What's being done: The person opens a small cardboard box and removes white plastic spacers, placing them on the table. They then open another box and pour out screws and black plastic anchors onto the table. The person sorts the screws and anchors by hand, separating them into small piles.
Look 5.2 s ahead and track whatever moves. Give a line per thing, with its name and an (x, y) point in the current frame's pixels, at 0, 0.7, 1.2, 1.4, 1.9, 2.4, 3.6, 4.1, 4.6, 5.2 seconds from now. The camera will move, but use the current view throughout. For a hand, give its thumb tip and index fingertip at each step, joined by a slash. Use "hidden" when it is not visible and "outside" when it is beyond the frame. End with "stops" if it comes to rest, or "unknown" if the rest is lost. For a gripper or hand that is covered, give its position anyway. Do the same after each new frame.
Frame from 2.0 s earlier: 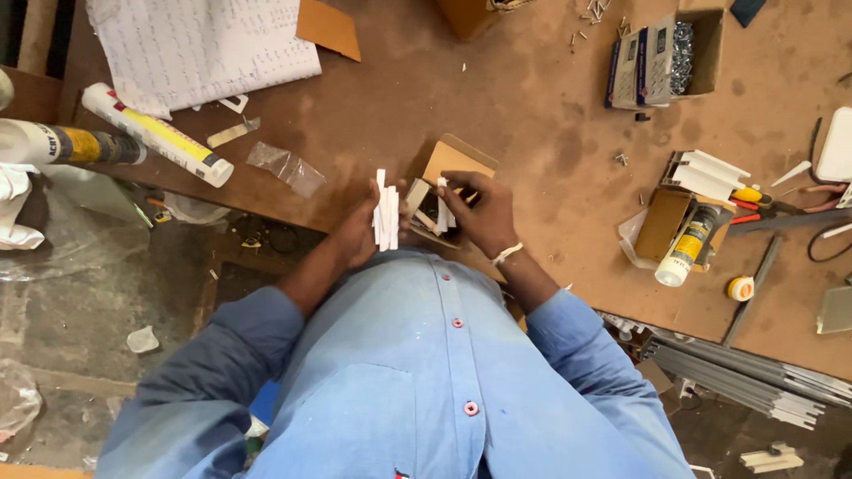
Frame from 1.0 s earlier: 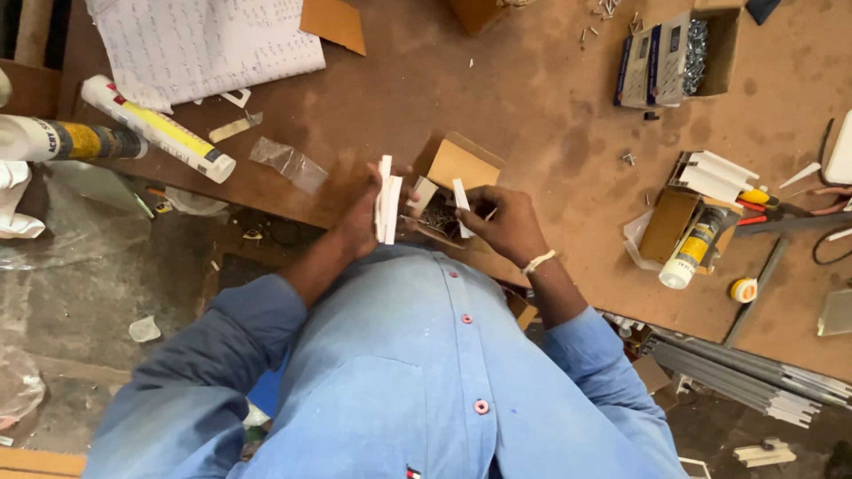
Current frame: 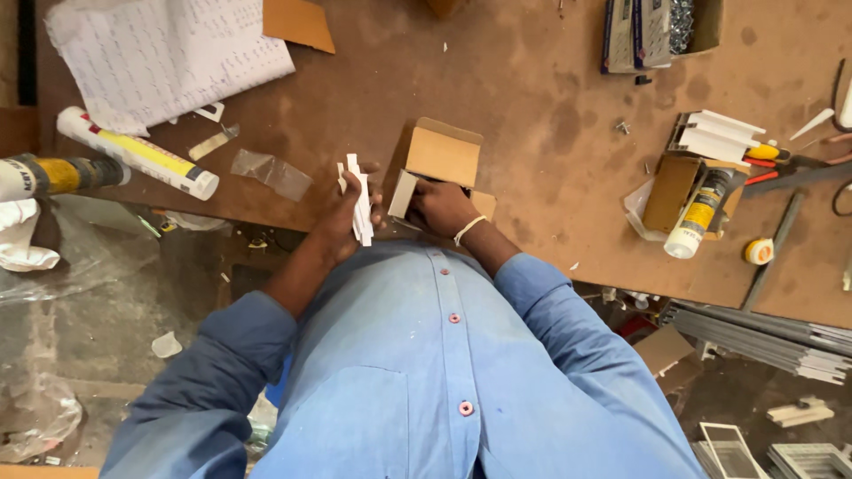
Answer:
bunch of white plastic spacers: (358, 200) (401, 219) (367, 205) (362, 206) (395, 192) (365, 208) (341, 203) (356, 205) (349, 206) (350, 200)
left hand: (344, 172)/(376, 169) (424, 214)/(424, 216) (386, 192)/(391, 206) (382, 192)/(387, 203) (385, 181)/(413, 177) (378, 192)/(389, 189) (347, 183)/(360, 187) (355, 185)/(372, 190) (345, 187)/(361, 191) (345, 179)/(360, 184)
right hand: (410, 215)/(408, 205) (404, 196)/(387, 169) (444, 196)/(449, 198) (438, 197)/(442, 203) (426, 193)/(434, 184) (446, 199)/(445, 191) (432, 217)/(439, 203) (417, 211)/(417, 207) (404, 219)/(406, 200) (420, 230)/(412, 195)

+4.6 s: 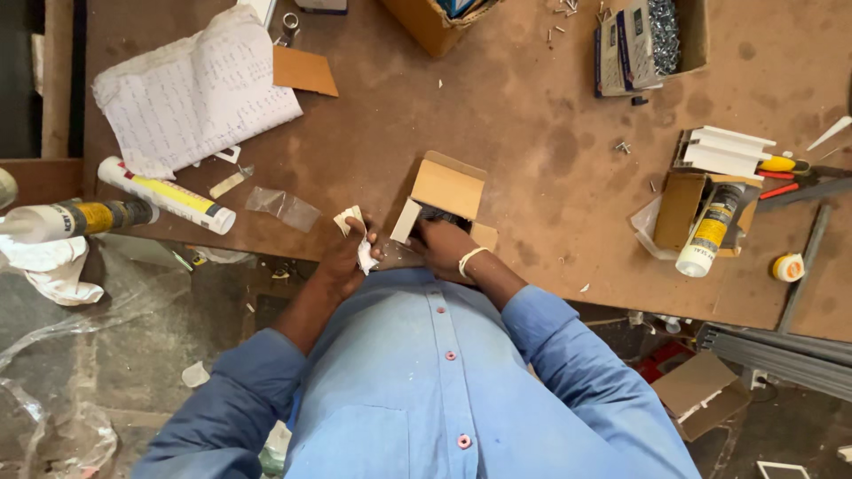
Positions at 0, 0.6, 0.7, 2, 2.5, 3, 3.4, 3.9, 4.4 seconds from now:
bunch of white plastic spacers: (357, 236) (357, 230) (357, 230) (371, 257) (375, 251) (365, 254) (351, 257) (355, 257) (382, 249)
left hand: (352, 217)/(368, 221) (351, 210)/(367, 214) (351, 209)/(368, 213) (391, 250)/(393, 247) (371, 234)/(391, 230) (383, 243)/(386, 242) (370, 247)/(371, 243) (365, 242)/(371, 238) (374, 237)/(412, 229)
right hand: (411, 246)/(413, 227) (427, 257)/(419, 222) (428, 257)/(419, 221) (429, 268)/(430, 247) (427, 250)/(434, 240) (413, 272)/(418, 252) (420, 273)/(422, 255) (425, 276)/(435, 258) (407, 239)/(407, 237)

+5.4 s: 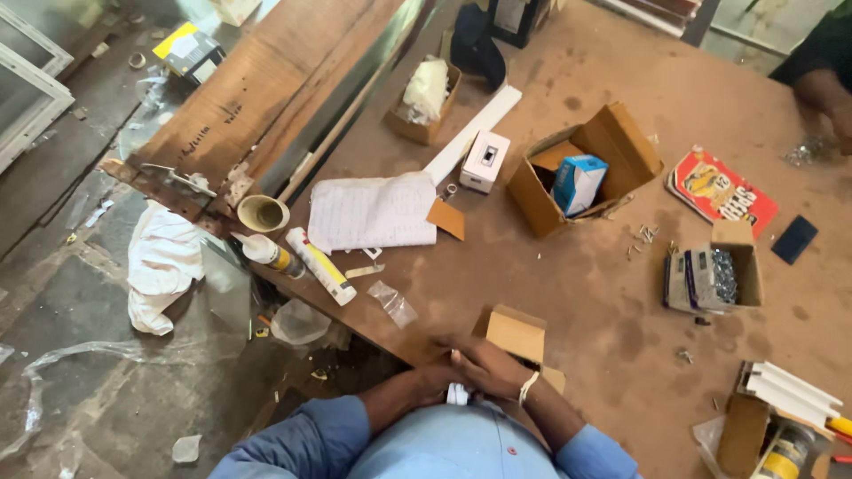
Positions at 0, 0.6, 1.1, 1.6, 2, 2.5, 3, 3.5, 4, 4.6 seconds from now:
small cardboard screw box: (515, 343) (515, 343) (515, 343) (515, 343) (515, 343) (515, 343) (515, 343) (503, 364) (497, 359) (533, 333)
bunch of white plastic spacers: (457, 394) (445, 398) (448, 388) (450, 377) (401, 288) (357, 206) stops
pile of silver screws: hidden hidden hidden hidden hidden hidden hidden (498, 374) (491, 372) (524, 343)
left hand: (479, 376)/(488, 378) (503, 394)/(508, 389) (471, 378)/(477, 362) (472, 378)/(478, 372) (404, 242)/(384, 230) (383, 215)/(344, 195) (411, 252)/(393, 231) (472, 376)/(483, 348) (465, 358)/(466, 348) (500, 321)/(509, 308)
right hand: (453, 355)/(439, 339) (453, 366)/(449, 362) (454, 362)/(447, 339) (455, 375)/(449, 338) (672, 330)/(610, 250) unknown

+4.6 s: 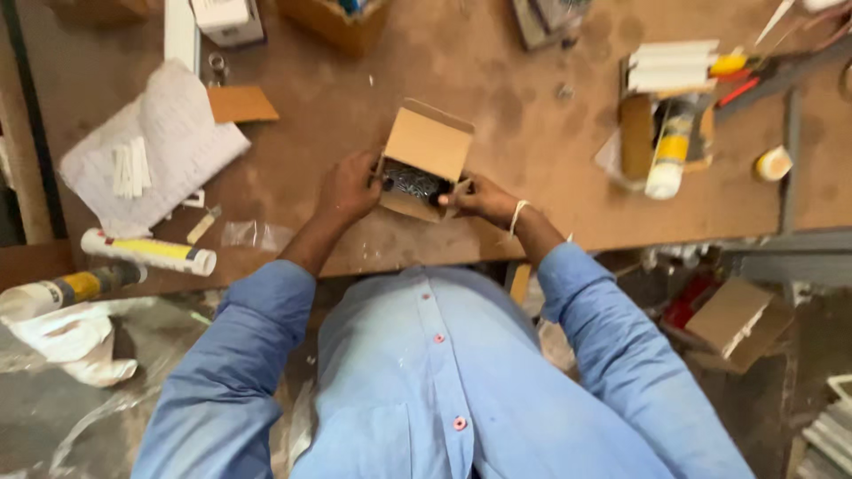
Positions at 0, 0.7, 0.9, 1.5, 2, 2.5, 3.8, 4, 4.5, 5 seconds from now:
small cardboard screw box: (421, 165) (414, 144) (410, 154) (516, 99) (510, 136) (414, 128) (508, 144) (552, 143) (602, 139) (602, 139)
pile of silver screws: (415, 182) (409, 168) (407, 163) (400, 150) stops
left hand: (380, 177)/(381, 157) (389, 128)/(392, 104) (383, 148)/(392, 122) (378, 138)/(355, 110) (380, 242)/(383, 229) (376, 251)/(379, 234) (375, 238)/(374, 217) (366, 218)/(359, 197) (369, 187)/(363, 182) (464, 378)/(485, 360)
right hand: (445, 202)/(446, 183) (444, 168)/(446, 116) (441, 169)/(439, 122) (537, 128)/(528, 119) (520, 174)/(547, 157) (439, 163)/(464, 130) (512, 183)/(549, 162) (564, 172)/(566, 154) (599, 179)/(573, 172) (462, 153)/(459, 145)

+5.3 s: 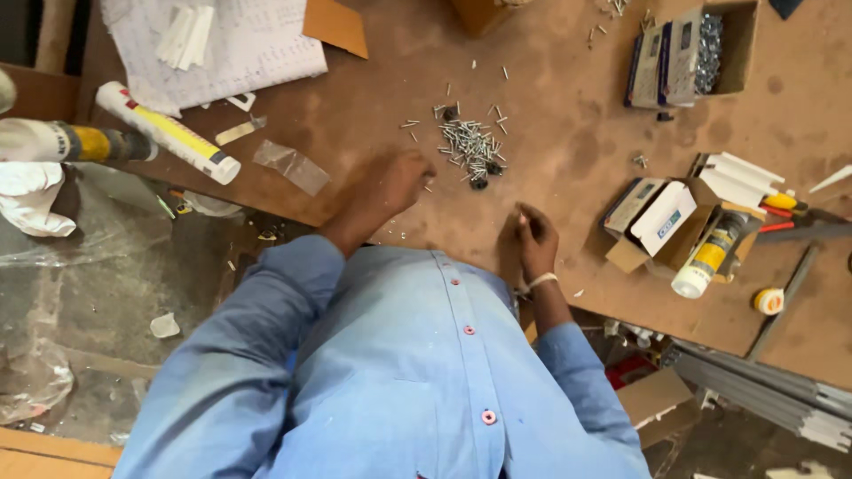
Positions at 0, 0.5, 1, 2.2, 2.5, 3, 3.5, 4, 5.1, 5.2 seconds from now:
black plastic anchor: (494, 168) (494, 168) (494, 168) (494, 168) (494, 168) (494, 168) (496, 173) (525, 159) (538, 156) (538, 156)
small handful of screws: hidden hidden hidden hidden hidden hidden (400, 217) (371, 224) (381, 219) (382, 217)
left hand: (437, 181)/(439, 171) (460, 239)/(473, 225) (409, 179)/(414, 173) (448, 213)/(440, 208) (436, 228)/(429, 223) (437, 205)/(456, 226) (408, 196)/(425, 212) (379, 204)/(398, 216) (387, 202)/(406, 212) (388, 200)/(407, 212)
right hand: (522, 215)/(520, 207) (498, 215)/(473, 222) (471, 218)/(456, 228) (487, 221)/(473, 220) (470, 220)/(479, 210) (454, 229)/(453, 224) (492, 185)/(493, 167) (538, 163)/(545, 155) (506, 174)/(507, 173) (518, 177)/(513, 173)

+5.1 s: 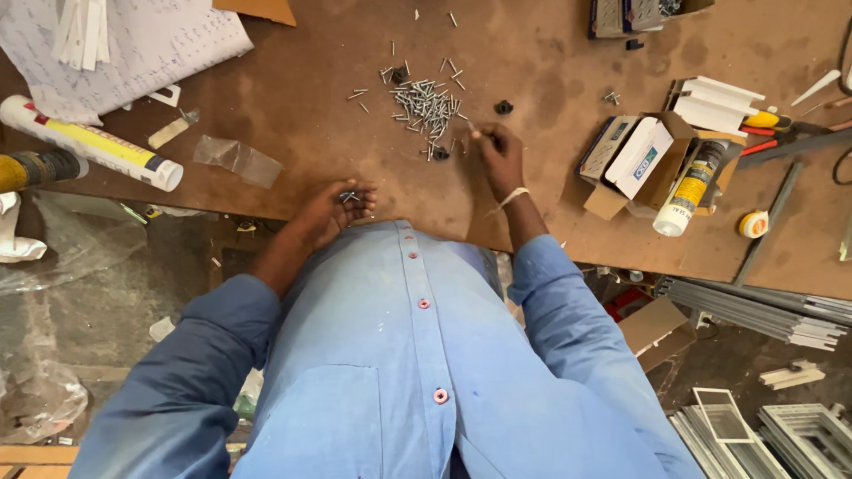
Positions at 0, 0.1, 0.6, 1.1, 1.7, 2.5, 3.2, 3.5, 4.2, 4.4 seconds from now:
small handful of screws: (350, 198) (351, 196) (347, 190) (341, 196) (347, 189) (342, 197) (337, 193) (351, 181) (336, 164) (346, 146)
left hand: (352, 179)/(375, 187) (353, 178)/(376, 186) (354, 170)/(377, 180) (347, 173)/(371, 185) (351, 169)/(374, 180) (345, 176)/(368, 187) (340, 171)/(363, 182) (352, 159)/(374, 169) (335, 140)/(355, 146) (347, 116)/(369, 122)
right hand: (472, 132)/(474, 130) (485, 134)/(479, 130) (446, 140)/(450, 137) (453, 112)/(456, 103) (463, 115)/(468, 112) (490, 95)/(486, 95) (462, 58)/(464, 59) (484, 40)/(476, 51) (516, 54)/(503, 57) (458, 77)/(453, 69)

